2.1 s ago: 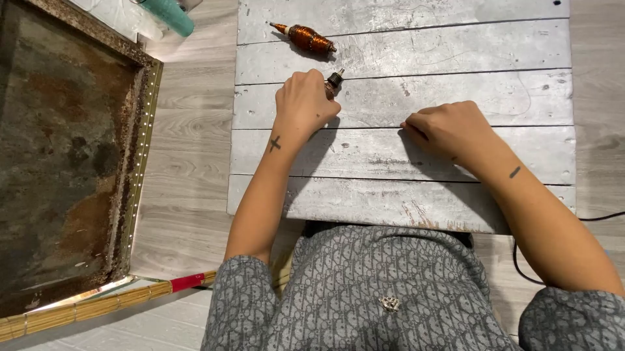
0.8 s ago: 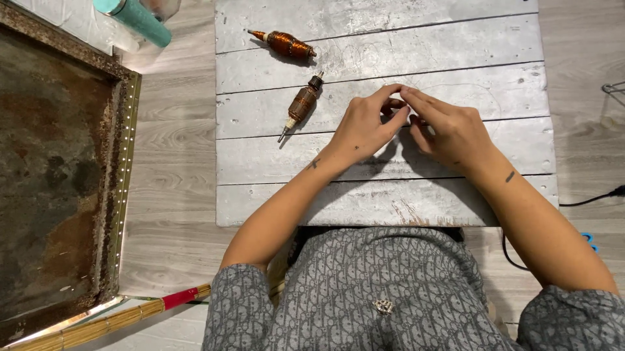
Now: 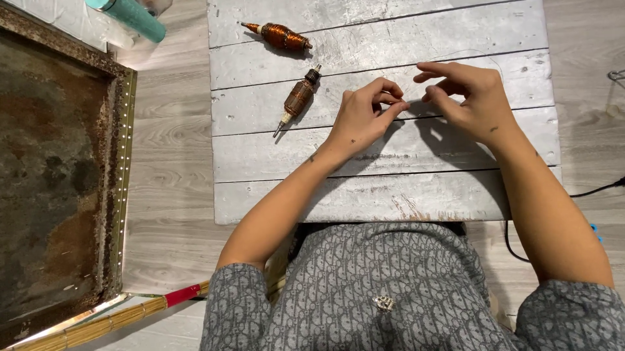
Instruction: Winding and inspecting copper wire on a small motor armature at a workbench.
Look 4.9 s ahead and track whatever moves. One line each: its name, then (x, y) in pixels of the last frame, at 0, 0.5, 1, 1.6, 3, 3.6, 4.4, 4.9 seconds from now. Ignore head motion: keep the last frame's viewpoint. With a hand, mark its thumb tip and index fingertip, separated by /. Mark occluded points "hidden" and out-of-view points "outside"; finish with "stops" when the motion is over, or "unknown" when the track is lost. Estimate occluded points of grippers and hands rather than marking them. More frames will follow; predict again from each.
thin copper wire strand: (414, 100) (413, 98) (414, 101) (411, 103) (416, 109) (411, 111) (448, 103) (468, 74)
left hand: (408, 105)/(400, 98) (410, 114)/(405, 105) (409, 115)/(405, 107) (407, 115)/(403, 108) (406, 112)/(404, 102) (409, 117)/(409, 111) (407, 108)/(403, 118) (401, 104)/(396, 121)
right hand: (430, 88)/(418, 67) (422, 103)/(417, 90) (425, 102)/(420, 96) (425, 100)/(420, 98) (428, 96)/(423, 112) (432, 98)/(414, 109) (458, 142)/(465, 114) (517, 87)/(515, 90)

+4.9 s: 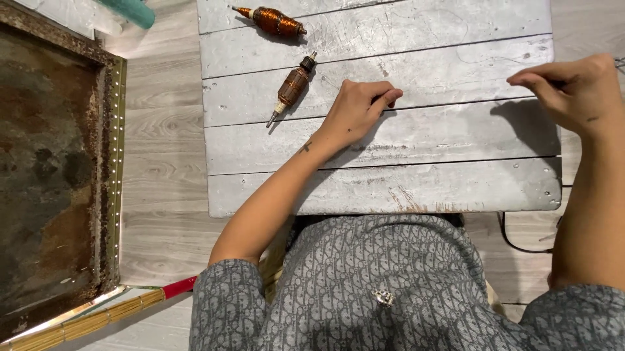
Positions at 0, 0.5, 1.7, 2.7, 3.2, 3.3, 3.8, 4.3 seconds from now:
motor armature with black end: (293, 87) (293, 87) (298, 85) (322, 57) (301, 27) (299, 29) (303, 32) (299, 27)
thin copper wire strand: (469, 60) (484, 65) hidden hidden (340, 73) (340, 75) (346, 73) (342, 69)
left hand: (398, 92)/(393, 110) (391, 90)/(391, 104) (305, 96)/(292, 68) (331, 68)/(319, 34) (320, 33)/(303, 2) (318, 34)/(303, 7) (320, 47)/(310, 17) (308, 49)/(302, 15)
right hand: (519, 74)/(517, 77) (533, 50)/(531, 60) (346, 129)/(335, 73) (400, 91)/(388, 91) (357, 94)/(366, 92) (353, 94)/(368, 98) (368, 89)/(370, 90) (372, 90)/(367, 84)

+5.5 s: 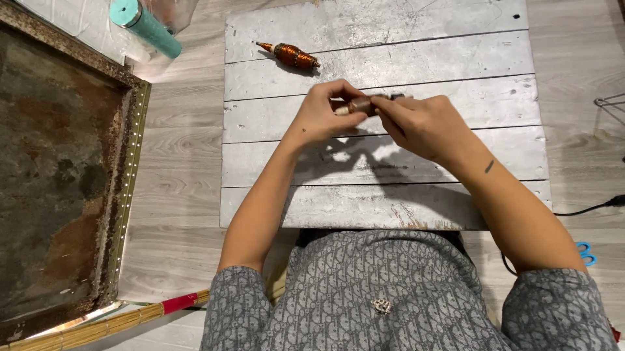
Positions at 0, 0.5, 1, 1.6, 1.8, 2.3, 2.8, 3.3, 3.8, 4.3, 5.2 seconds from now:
motor armature with black end: (362, 105) (351, 78) (351, 110) (365, 117) (364, 99) (359, 84) (366, 140) (363, 118) (358, 79) (353, 99) (360, 92)
left hand: (367, 120)/(364, 98) (338, 79)/(350, 78) (340, 109)/(358, 107) (371, 127)/(376, 105) (365, 110)/(365, 81) (353, 91)/(357, 79) (356, 143)/(370, 129) (367, 129)/(369, 110) (356, 91)/(351, 74) (342, 107)/(357, 97) (361, 101)/(363, 77)
right hand: (383, 107)/(374, 102) (375, 110)/(353, 96) (378, 109)/(380, 113) (380, 114)/(376, 116) (383, 108)/(365, 102) (380, 113)/(375, 106) (381, 116)/(379, 117) (379, 113)/(375, 114) (374, 115)/(364, 90) (374, 121)/(369, 117) (383, 113)/(363, 106)

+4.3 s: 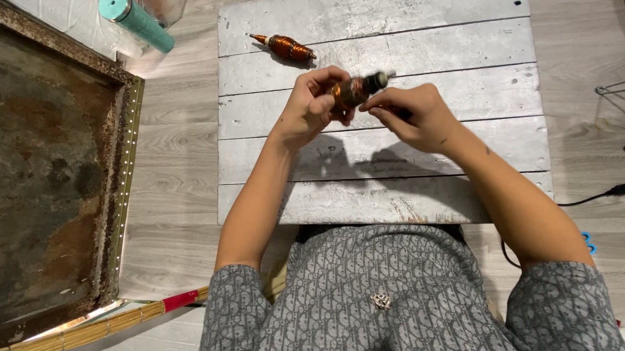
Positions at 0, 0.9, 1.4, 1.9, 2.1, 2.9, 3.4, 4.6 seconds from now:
motor armature with black end: (350, 93) (357, 85) (357, 96) (369, 160) (365, 136) (361, 79) (360, 73) (380, 85)
left hand: (338, 101)/(353, 90) (358, 94)/(360, 69) (349, 104)/(363, 73) (362, 161)/(366, 144) (365, 147)/(378, 122) (357, 95)/(359, 63) (359, 85)/(356, 58) (374, 115)/(368, 69)
right hand: (372, 114)/(366, 110) (381, 106)/(360, 100) (374, 111)/(380, 104) (378, 133)/(376, 136) (381, 125)/(377, 125) (371, 104)/(382, 102) (372, 106)/(379, 112) (378, 95)/(383, 72)

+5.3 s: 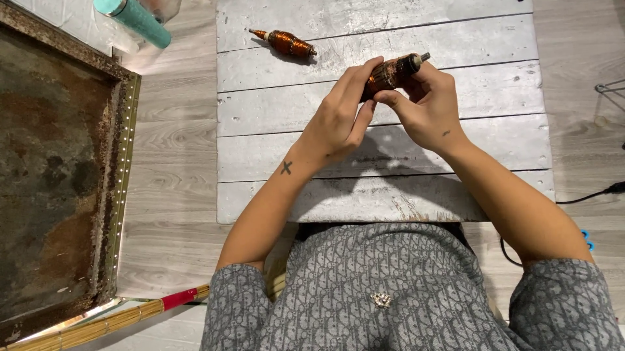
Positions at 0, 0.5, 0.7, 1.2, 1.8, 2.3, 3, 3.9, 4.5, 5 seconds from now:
motor armature with black end: (381, 80) (373, 82) (369, 83) (358, 77) (319, 61) (272, 40) (257, 37) (263, 32) (284, 44) (359, 78)
thin copper wire strand: hidden hidden hidden hidden hidden (359, 82) (362, 61) (394, 39) (385, 34) (377, 91)
left hand: (371, 100)/(381, 60) (366, 96)/(380, 61) (362, 94)/(376, 65) (356, 85)/(372, 72) (308, 57)/(339, 43) (256, 35)/(284, 18) (242, 33)/(269, 15) (244, 30)/(276, 18) (274, 36)/(297, 25) (360, 81)/(371, 71)
right hand: (376, 91)/(384, 76) (376, 91)/(377, 76) (372, 93)/(373, 80) (416, 67)/(382, 65) (365, 113)/(366, 113) (378, 101)/(386, 104) (411, 73)/(401, 75) (444, 41)/(435, 50) (438, 49)/(421, 39) (376, 98)/(379, 82)

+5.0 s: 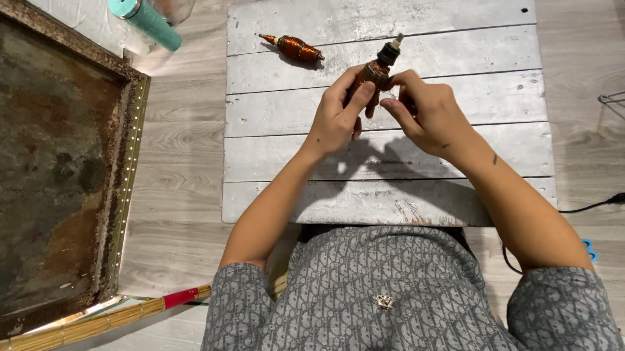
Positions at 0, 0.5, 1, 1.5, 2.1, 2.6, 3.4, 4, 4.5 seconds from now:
motor armature with black end: (369, 82) (366, 107) (392, 131) (368, 77) (373, 157) (369, 95) (372, 135) (369, 100) (362, 92)
thin copper wire strand: (386, 95) hidden hidden hidden hidden (426, 89) hidden hidden hidden
left hand: (370, 84)/(381, 75) (355, 102)/(377, 90) (397, 144)/(387, 122) (366, 76)/(376, 77) (367, 158)/(362, 145) (368, 92)/(359, 92) (365, 144)/(370, 123) (370, 117)/(362, 97) (371, 96)/(365, 84)
right hand: (385, 102)/(388, 86) (390, 108)/(389, 121) (401, 111)/(393, 110) (382, 110)/(378, 100) (390, 129)/(389, 131) (387, 117)/(391, 124) (387, 108)/(383, 113) (381, 106)/(379, 104) (390, 101)/(376, 95)

